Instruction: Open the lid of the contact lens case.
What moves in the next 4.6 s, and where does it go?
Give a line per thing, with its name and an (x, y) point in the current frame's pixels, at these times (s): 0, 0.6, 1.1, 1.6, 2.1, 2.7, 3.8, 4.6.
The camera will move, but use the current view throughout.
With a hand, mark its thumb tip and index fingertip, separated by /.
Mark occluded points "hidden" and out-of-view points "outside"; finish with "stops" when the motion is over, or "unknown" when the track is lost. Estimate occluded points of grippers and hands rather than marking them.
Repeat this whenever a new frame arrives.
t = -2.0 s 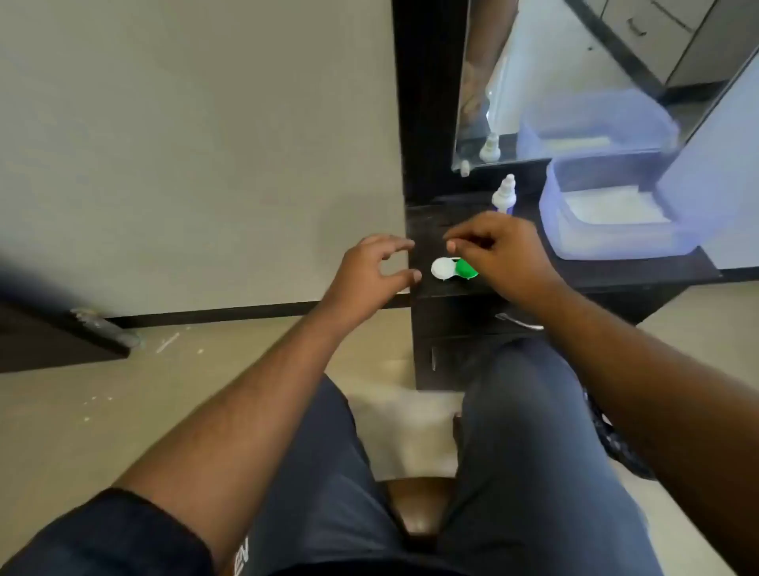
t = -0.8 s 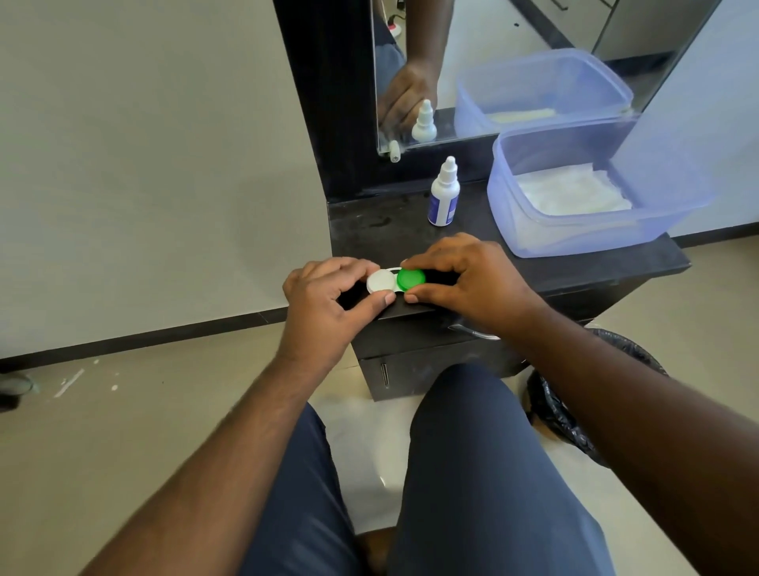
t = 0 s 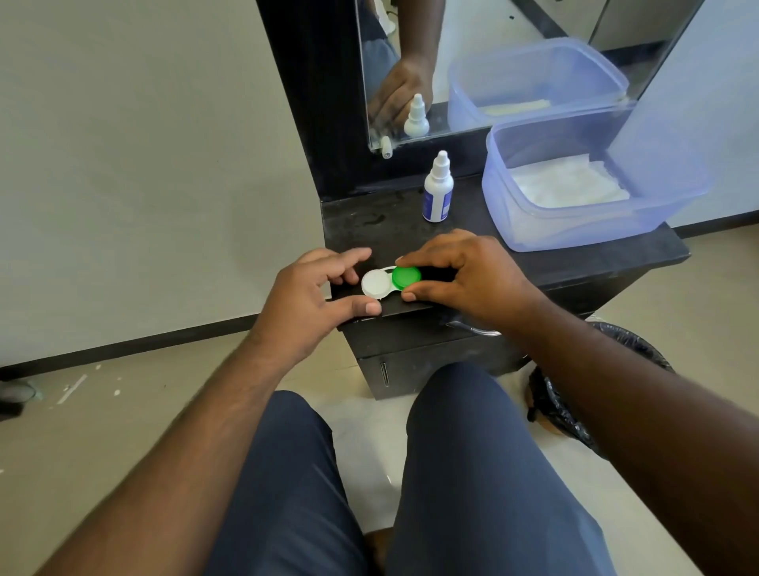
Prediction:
translucent white lens case cap: (376, 283) (375, 282) (374, 284) (367, 249) (370, 242) stops
left hand: (383, 307)/(375, 255) (384, 297)/(375, 261) (383, 301)/(379, 265) (365, 233)/(371, 234) (380, 282)/(369, 255) (384, 299)/(379, 267) (385, 298)/(382, 265) (389, 296)/(384, 256)

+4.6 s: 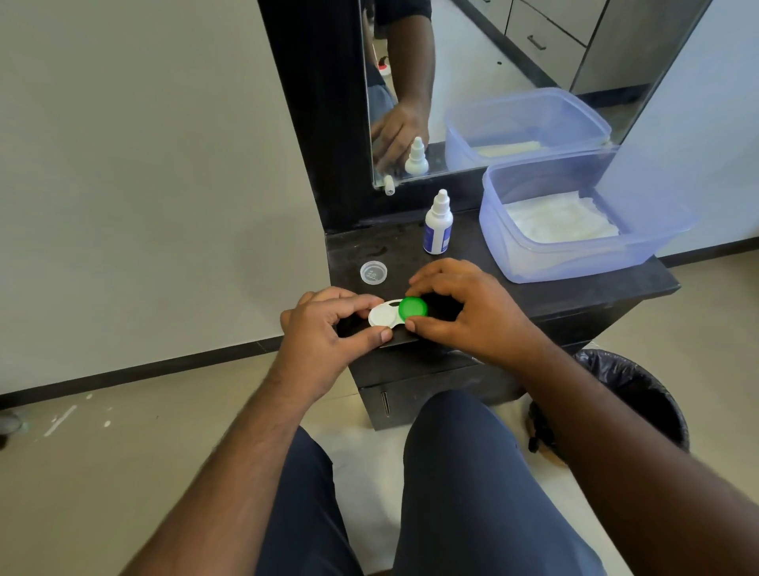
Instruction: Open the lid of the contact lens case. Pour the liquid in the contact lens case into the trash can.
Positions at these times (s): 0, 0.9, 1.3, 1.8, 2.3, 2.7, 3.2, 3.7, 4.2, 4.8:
white contact lens case: (397, 314) (399, 315) (399, 314) (419, 316) (522, 323) outside (747, 376) (693, 383) hidden hidden
green lens case cap: (413, 310) (417, 267) (410, 281) stops
left hand: (394, 327)/(389, 288) (394, 327)/(388, 287) (395, 326)/(386, 283) (415, 329)/(405, 286) (499, 343)/(491, 300) (639, 335)/(645, 296) (672, 304)/(673, 289) (666, 302)/(672, 285) (667, 305)/(675, 288) (653, 317)/(670, 297)
right hand: (407, 323)/(403, 295) (421, 252)/(419, 258) (409, 257)/(415, 258) (428, 328)/(428, 288) (518, 343)/(525, 299) (730, 353)/(755, 322) (723, 390)/(742, 369) (687, 390)/(673, 365) (688, 382)/(663, 352) (709, 370)/(684, 348)

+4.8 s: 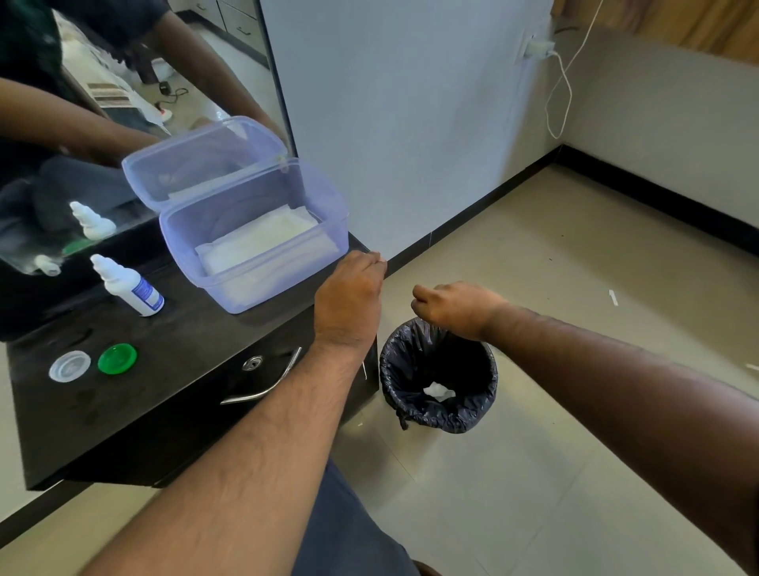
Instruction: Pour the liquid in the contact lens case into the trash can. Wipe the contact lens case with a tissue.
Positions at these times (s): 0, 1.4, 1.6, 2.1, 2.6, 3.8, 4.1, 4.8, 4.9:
white contact lens case: hidden (69, 401) (71, 406) (39, 411) (39, 411) (39, 411) (39, 411) (101, 391) (101, 392)
white tissue: (257, 239) (257, 239) (257, 239) (257, 239) (243, 247) (223, 152) (120, 196) (174, 366) (177, 375)
left hand: (375, 292)/(377, 272) (108, 411)/(87, 372) (111, 411)/(96, 375) (128, 336)/(98, 293) (198, 274)/(177, 242) (192, 276)/(186, 265) (62, 297)/(75, 291) (114, 405)/(88, 366) (113, 405)/(97, 376)
right hand: (441, 313)/(422, 303) (133, 394)/(124, 356) (129, 399)/(125, 363) (158, 240)/(159, 215) (249, 252)/(242, 250) (237, 110)/(222, 112) (107, 121)/(81, 134) (118, 342)/(132, 329) (121, 349)/(129, 343)

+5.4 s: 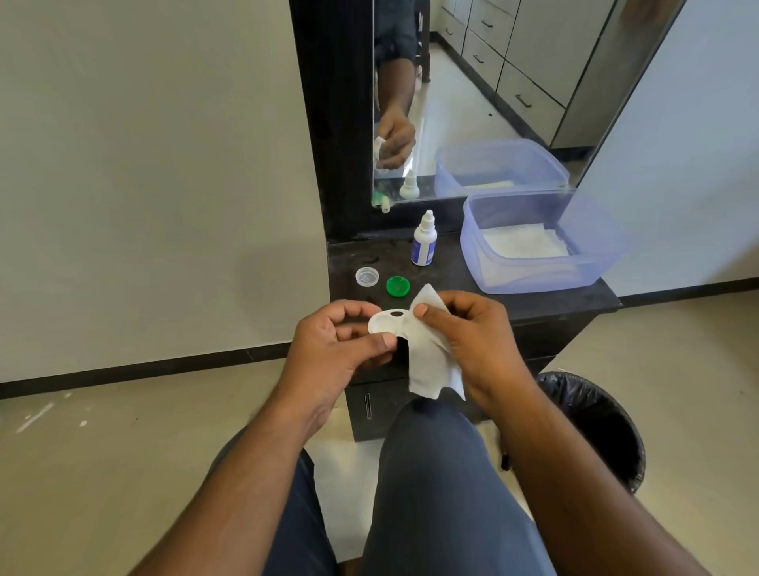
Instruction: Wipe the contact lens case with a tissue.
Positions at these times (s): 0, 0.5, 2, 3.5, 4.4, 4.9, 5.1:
white contact lens case: (396, 323) (401, 337) (369, 345) (392, 315) stops
white tissue: (432, 344) (430, 336) (381, 357) (394, 329) (446, 325) (397, 357) (402, 359)
left hand: (393, 339)/(380, 313) (396, 325)/(395, 329) (356, 347)/(362, 354) (383, 311)/(387, 314) stops
right hand: (418, 301)/(417, 297) (407, 309)/(403, 301) (388, 381)/(369, 363) (417, 335)/(400, 320) (441, 285)/(433, 269) (397, 319)/(391, 306) (387, 317)/(390, 310)

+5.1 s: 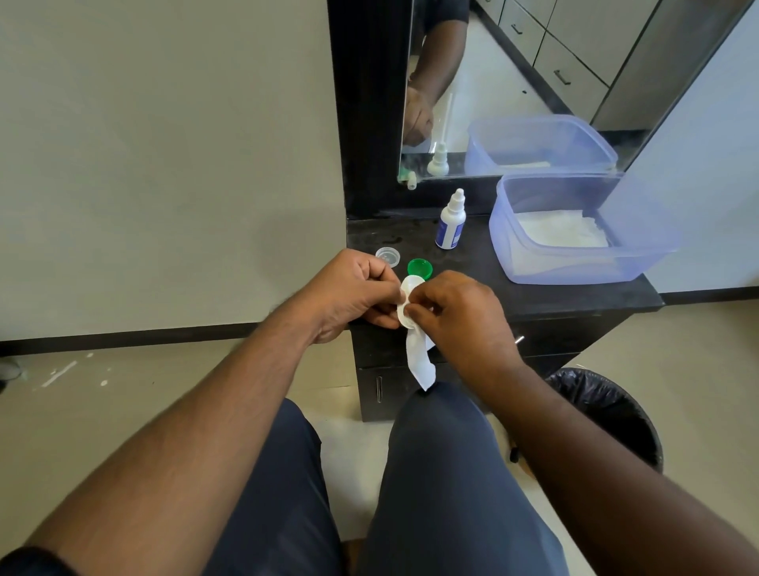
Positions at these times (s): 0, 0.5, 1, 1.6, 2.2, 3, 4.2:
white tissue: (420, 347) (405, 349) (416, 339) (418, 307) (395, 354) (408, 310) (428, 341)
right hand: (407, 301)/(410, 293) (415, 298)/(414, 299) (416, 307)/(419, 298) (429, 331)/(416, 305) (407, 317)/(407, 300) (421, 318)/(399, 300) (419, 299)/(410, 293)

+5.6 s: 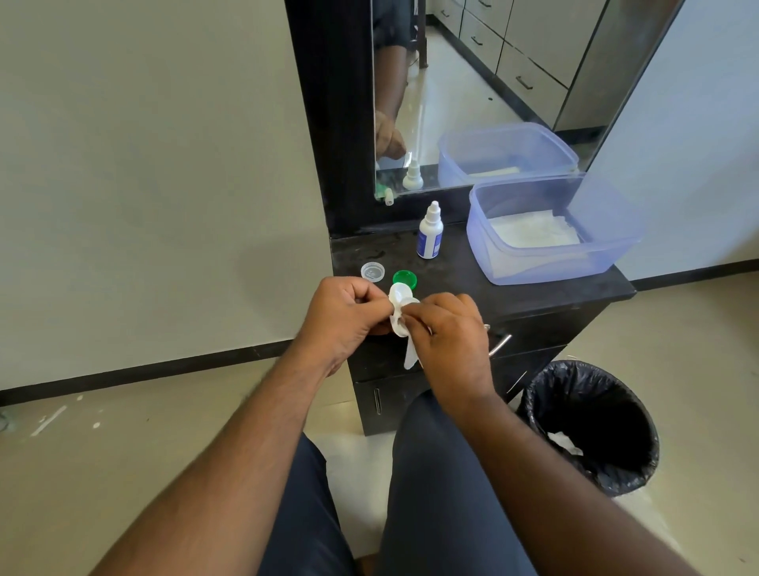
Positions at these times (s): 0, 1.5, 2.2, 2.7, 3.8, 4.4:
white contact lens case: (402, 310) (401, 306) (392, 301) (384, 294) (398, 299) (398, 292)
white tissue: (410, 341) (432, 331) (407, 328) (423, 329) (439, 307) (435, 327)
left hand: (388, 309)/(392, 312) (404, 332)/(396, 297) (407, 313)/(383, 303) (391, 311)/(379, 283) (395, 320)/(396, 280) (395, 302)/(395, 285)
right hand: (406, 317)/(407, 309) (410, 294)/(411, 285) (412, 291)/(413, 288) (418, 305)/(413, 290) (460, 260)/(460, 257) (400, 288)/(398, 282)

